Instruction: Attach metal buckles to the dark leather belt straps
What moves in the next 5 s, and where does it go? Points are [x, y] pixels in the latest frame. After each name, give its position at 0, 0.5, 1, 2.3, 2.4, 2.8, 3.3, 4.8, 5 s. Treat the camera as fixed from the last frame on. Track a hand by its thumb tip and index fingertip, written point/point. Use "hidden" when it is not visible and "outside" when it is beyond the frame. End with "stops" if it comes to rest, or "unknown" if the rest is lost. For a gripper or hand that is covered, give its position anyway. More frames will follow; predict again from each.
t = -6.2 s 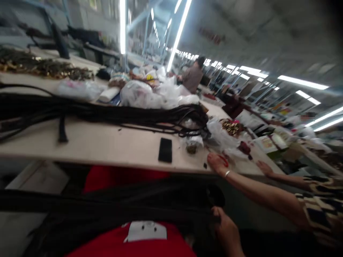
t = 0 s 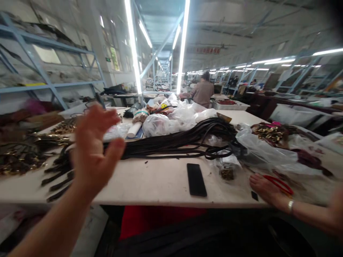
dark belt strap with slider buckle: hidden hidden [132, 151] [114, 179] [118, 177] [218, 204] [192, 194] hidden hidden

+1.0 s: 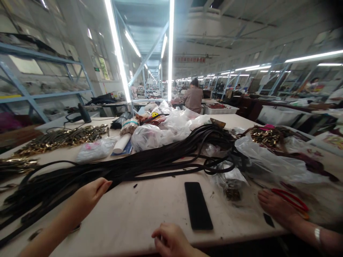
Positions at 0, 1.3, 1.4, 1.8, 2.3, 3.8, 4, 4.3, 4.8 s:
dark belt strap with slider buckle: [111, 183] [80, 236] [88, 230] [232, 249] outside hidden hidden hidden [202, 255]
brass snap buckle: hidden hidden hidden hidden hidden hidden hidden [242, 191] [230, 228]
right hand: [153, 243]/[149, 237] [217, 132]/[218, 131] [217, 131]/[218, 130] outside outside [243, 194]/[238, 189] [234, 192]/[235, 190] [239, 192]/[242, 195] [237, 220]/[227, 221]

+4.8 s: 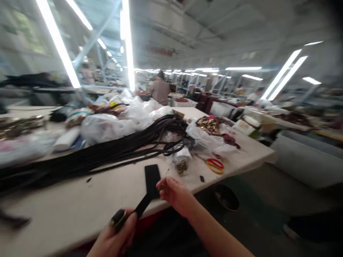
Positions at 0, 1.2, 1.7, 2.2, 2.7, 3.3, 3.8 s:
dark belt strap with slider buckle: [138, 211] [132, 219] [126, 224] [133, 231] [126, 247] [94, 239] [90, 256]
brass snap buckle: [162, 186] [130, 224] [131, 230] [136, 249] hidden hidden hidden
left hand: [136, 216]/[136, 222] [132, 221]/[131, 236] [132, 222]/[138, 214] [142, 234]/[147, 226] [135, 240]/[131, 239] [140, 232]/[138, 232] [143, 239]/[140, 237]
right hand: [166, 180]/[163, 183] [135, 219]/[130, 215] [133, 225]/[136, 233] [133, 233]/[131, 222] outside [144, 224]/[139, 223] [139, 247]/[135, 229]

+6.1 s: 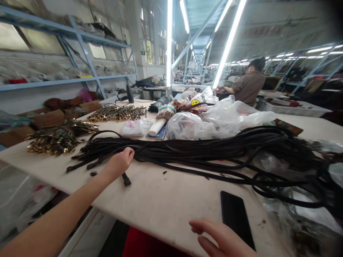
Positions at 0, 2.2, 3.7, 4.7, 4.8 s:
dark belt strap with slider buckle: [132, 152] hidden outside outside outside
left hand: [134, 154]/[134, 156] outside/[197, 231] outside outside outside

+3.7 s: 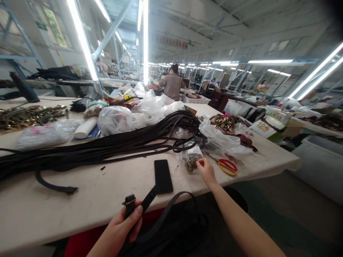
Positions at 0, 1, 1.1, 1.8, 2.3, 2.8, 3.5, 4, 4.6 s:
dark belt strap with slider buckle: [155, 225] [161, 222] [157, 221] [141, 196] [142, 200] [142, 198] [147, 200] [128, 207] [141, 223]
brass snap buckle: [196, 163] [191, 166] [180, 172] [154, 196] [153, 198] [155, 203] [160, 206] [152, 198] [152, 213]
left hand: [144, 205]/[144, 204] [156, 196]/[151, 198] [158, 192]/[154, 193] [152, 198]/[153, 204] [152, 200]/[155, 205] [148, 199]/[147, 204] [155, 201]/[151, 211] [131, 208]/[135, 217] [140, 237]/[145, 239]
right hand: [194, 161]/[197, 162] [194, 163]/[195, 164] [185, 169]/[186, 169] [153, 196]/[153, 196] [152, 202]/[153, 201] [162, 200]/[160, 200] [166, 201]/[162, 192] [154, 198]/[155, 200] [153, 208]/[159, 220]

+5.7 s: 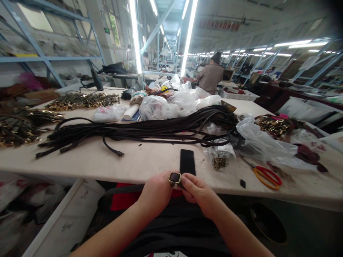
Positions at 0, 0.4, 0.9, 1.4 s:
dark belt strap with slider buckle: [175, 177] [174, 179] [188, 199] [153, 183]
left hand: [174, 181]/[180, 177] [179, 190]/[180, 183] [186, 196]/[181, 197] [180, 191]/[176, 193]
right hand: [181, 179]/[182, 190] [182, 174]/[177, 172] [196, 198]/[195, 200] [181, 190]/[179, 188]

